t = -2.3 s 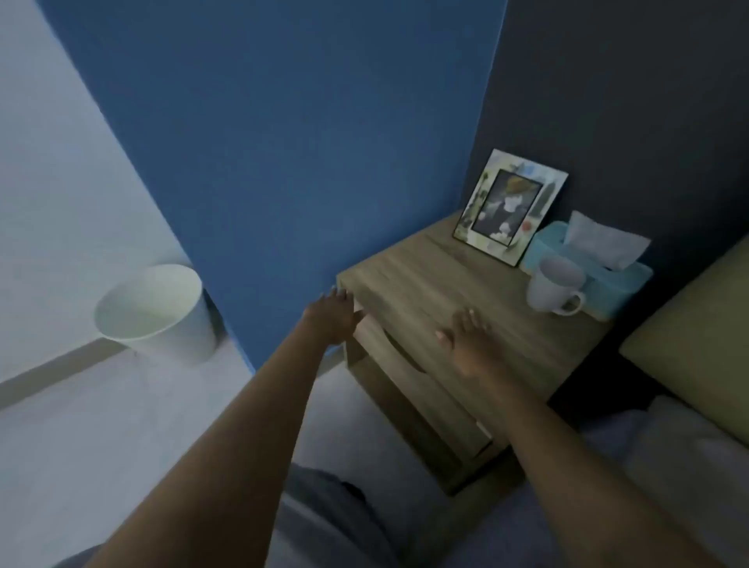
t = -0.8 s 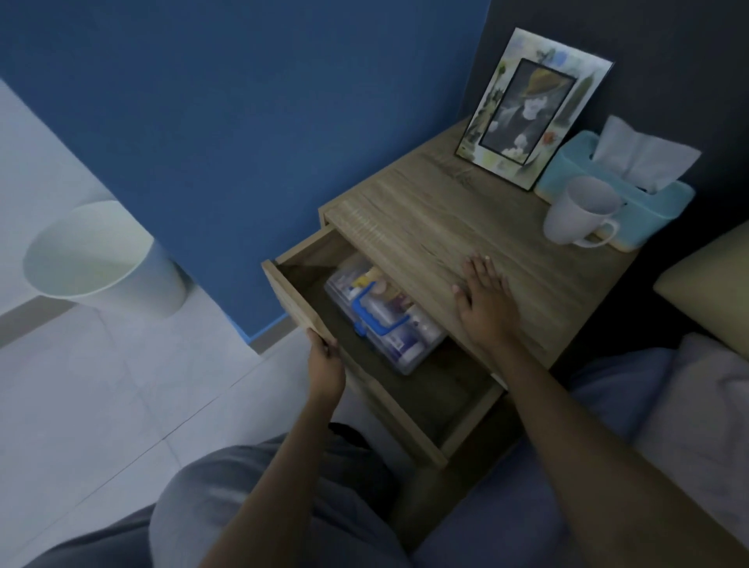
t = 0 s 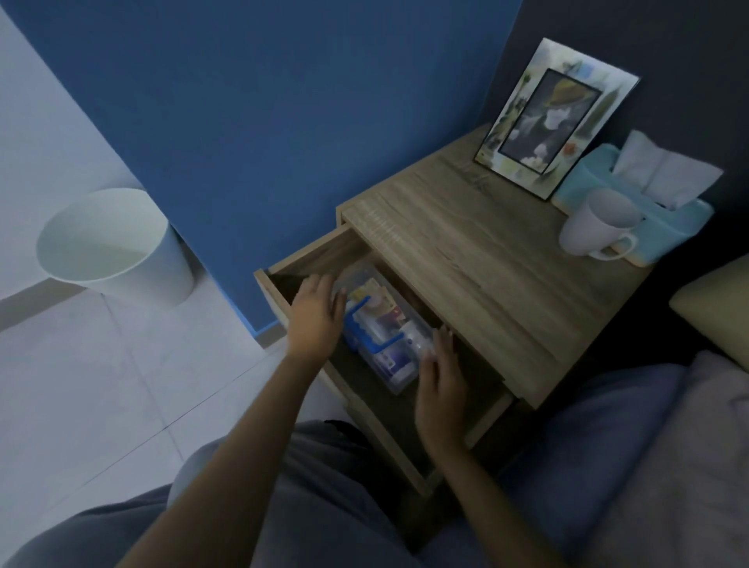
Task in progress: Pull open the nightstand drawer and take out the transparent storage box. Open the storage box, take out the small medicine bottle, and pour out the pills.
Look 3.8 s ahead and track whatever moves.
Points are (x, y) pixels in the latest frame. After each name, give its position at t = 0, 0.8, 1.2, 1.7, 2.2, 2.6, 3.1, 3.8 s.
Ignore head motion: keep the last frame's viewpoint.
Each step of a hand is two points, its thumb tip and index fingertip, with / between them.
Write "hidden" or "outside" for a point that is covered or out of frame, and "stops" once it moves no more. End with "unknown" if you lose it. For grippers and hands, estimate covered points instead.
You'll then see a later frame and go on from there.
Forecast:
transparent storage box with blue handle: (382, 328) (378, 321) (360, 304) (450, 231) (475, 192) stops
left hand: (342, 286)/(338, 273) (355, 262)/(351, 282) (318, 224)/(304, 258) (389, 173)/(371, 197) (425, 166)/(414, 200) (422, 163)/(409, 191) (473, 193)/(466, 222) (471, 197)/(483, 235)
right hand: (425, 351)/(439, 325) (415, 350)/(417, 353) (410, 329)/(403, 330) (524, 215)/(497, 234) (526, 178)/(511, 198) stops

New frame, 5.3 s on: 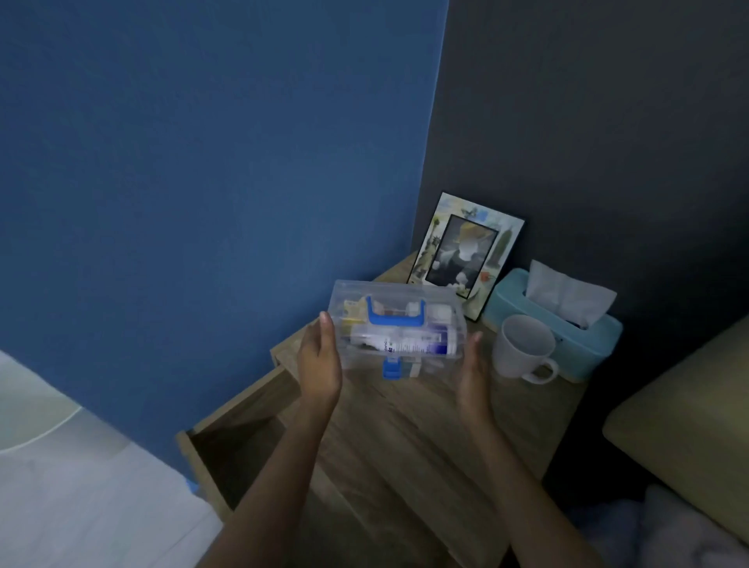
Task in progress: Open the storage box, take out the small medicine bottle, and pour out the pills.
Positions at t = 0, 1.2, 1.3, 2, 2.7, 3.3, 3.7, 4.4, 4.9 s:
small clear pill container with pink lid: hidden hidden hidden (377, 322) (430, 435) (435, 427) (434, 427) (439, 428) (449, 442)
left hand: (324, 311)/(348, 316) (367, 306)/(356, 296) (377, 307)/(363, 295) (380, 323)/(382, 321) (432, 429)/(441, 420) (434, 427)/(436, 406) (437, 429)/(438, 408) (436, 416)/(433, 421) (436, 430)/(437, 430)
right hand: (475, 335)/(444, 331) (465, 307)/(438, 310) (470, 332)/(440, 331) (450, 350)/(441, 331) (440, 430)/(429, 420) (445, 426)/(432, 407) (447, 429)/(433, 409) (452, 435)/(448, 416) (455, 454)/(451, 427)

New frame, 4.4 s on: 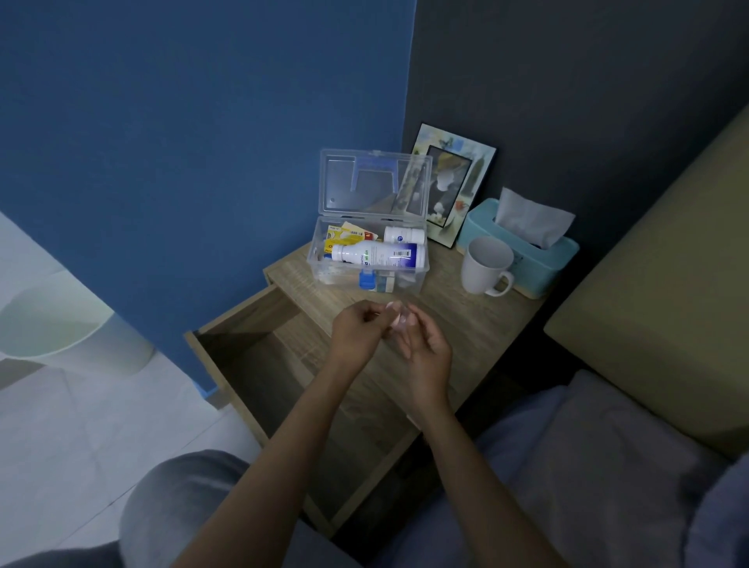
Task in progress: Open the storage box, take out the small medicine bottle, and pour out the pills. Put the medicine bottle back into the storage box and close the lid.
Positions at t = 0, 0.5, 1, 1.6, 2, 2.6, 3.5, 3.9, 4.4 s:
small clear pill container with pink lid: (398, 314) (406, 326) (408, 347) stops
white mug: (486, 266) (486, 266) (486, 266) (486, 266) (486, 266) (485, 263) (455, 304) (452, 297) (452, 297)
left hand: (394, 303)/(394, 311) (395, 316)/(399, 320) (397, 350)/(394, 334) (396, 353)/(394, 329) (383, 339)/(379, 308) (380, 342)/(376, 312) (381, 343)/(376, 313) (362, 318)/(361, 298) (324, 246)/(308, 241)
right hand: (408, 320)/(406, 306) (408, 330)/(410, 316) (411, 364)/(414, 345) (414, 356)/(418, 336) (460, 307)/(471, 296) (506, 273)/(500, 277) (483, 321)/(475, 331) (493, 293)/(491, 291) (417, 181)/(428, 188)

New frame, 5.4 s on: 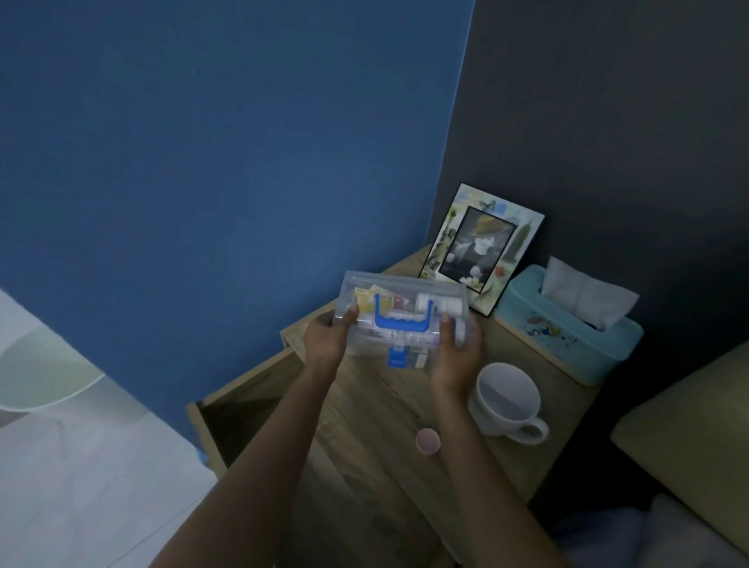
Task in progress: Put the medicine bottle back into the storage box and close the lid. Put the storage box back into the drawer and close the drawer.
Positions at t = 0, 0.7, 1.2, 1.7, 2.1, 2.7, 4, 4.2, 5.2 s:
wooden nightstand drawer: (322, 478) (322, 478) (322, 478) (322, 478) (322, 478) (322, 478) (322, 478) (322, 478) (301, 523)
transparent storage box with blue handle: (401, 320) (402, 321) (402, 319) (404, 318) (406, 317) (381, 330) (266, 486) (279, 480) (232, 527)
left hand: (356, 305)/(357, 319) (398, 354)/(405, 376) (401, 340)/(408, 362) (405, 338)/(417, 357) (363, 283)/(355, 296) (342, 295)/(338, 316) (276, 402)/(277, 404) (282, 408)/(286, 403) (239, 416)/(200, 408)
right hand: (448, 315)/(459, 311) (447, 319)/(466, 312) (447, 320)/(462, 309) (448, 322)/(461, 311) (461, 292)/(488, 295) (438, 308)/(438, 319) (334, 488)/(358, 490) (340, 487)/(365, 488) (327, 436)/(360, 392)

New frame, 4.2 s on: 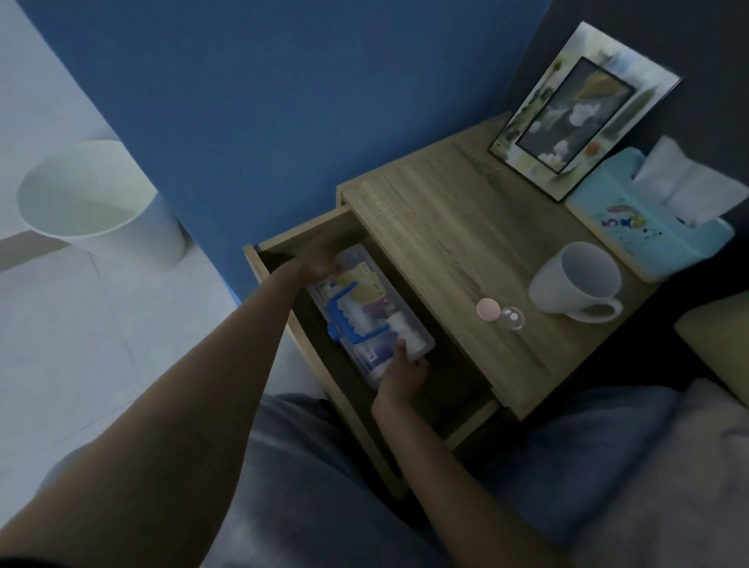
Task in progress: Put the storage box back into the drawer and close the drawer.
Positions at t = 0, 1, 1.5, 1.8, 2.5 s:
wooden nightstand drawer: (369, 349) (373, 358) (383, 348) (397, 335) (395, 314)
transparent storage box with blue handle: (369, 315) (406, 321) (406, 321) (406, 321) hidden
left hand: (339, 265)/(340, 261) (306, 262)/(263, 251) (322, 264)/(287, 262) (331, 240)/(332, 248) (351, 194)/(372, 206)
right hand: (396, 339)/(414, 344) (406, 286)/(434, 253) stops

